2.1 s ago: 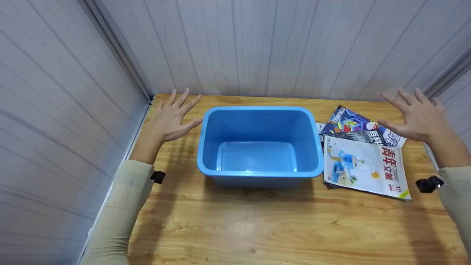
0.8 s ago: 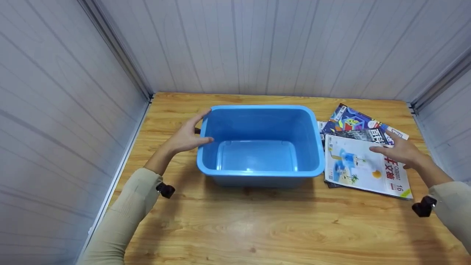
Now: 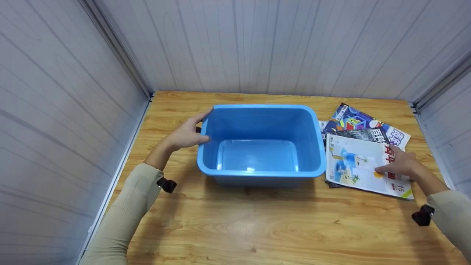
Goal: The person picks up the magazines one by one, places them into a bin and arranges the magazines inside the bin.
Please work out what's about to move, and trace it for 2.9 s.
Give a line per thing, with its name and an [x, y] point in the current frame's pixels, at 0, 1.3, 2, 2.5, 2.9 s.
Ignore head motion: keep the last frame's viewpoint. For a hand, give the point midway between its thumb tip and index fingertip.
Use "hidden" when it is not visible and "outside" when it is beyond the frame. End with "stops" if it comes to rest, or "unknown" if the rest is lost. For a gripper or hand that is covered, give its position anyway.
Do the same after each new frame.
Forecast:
white magazine with red title: hidden [367, 163] [366, 157] [365, 153] [366, 150]

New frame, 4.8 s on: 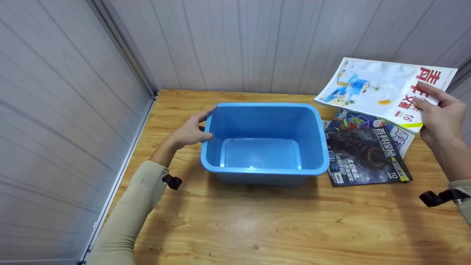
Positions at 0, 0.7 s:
left hand: [214, 119] [238, 112]

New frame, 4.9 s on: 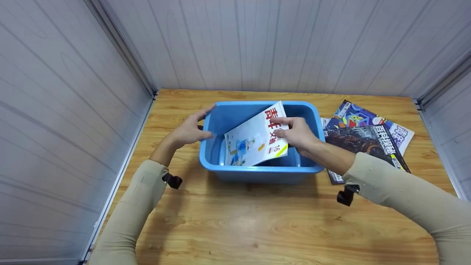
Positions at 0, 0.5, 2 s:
white magazine with red title: [256, 137] [256, 139] [259, 150]
right hand: [269, 123] [266, 126] [279, 135]

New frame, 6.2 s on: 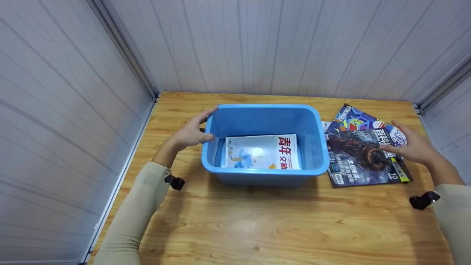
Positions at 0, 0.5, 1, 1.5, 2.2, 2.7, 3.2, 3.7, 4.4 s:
dark magazine with motorcycle cover: [366, 157] [366, 157] [367, 157] [367, 157] [365, 157] [364, 158] [366, 157] [365, 151] [364, 146]

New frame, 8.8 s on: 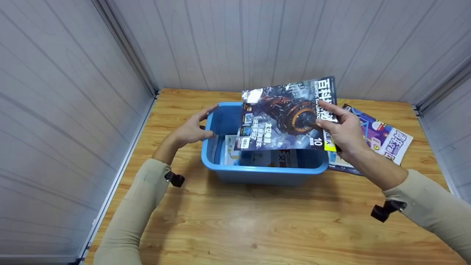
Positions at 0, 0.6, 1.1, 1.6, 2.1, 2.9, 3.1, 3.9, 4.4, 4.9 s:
dark magazine with motorcycle cover: [288, 116] [287, 118] [281, 121] [275, 124] [271, 126] [271, 129] [272, 130] [274, 132] [273, 139] [273, 139]
left hand: [214, 118] [225, 105] stops
right hand: [315, 108] [314, 107] [304, 112] [296, 115] [286, 119] [289, 123] [290, 124] [299, 113] [301, 111] [307, 104]

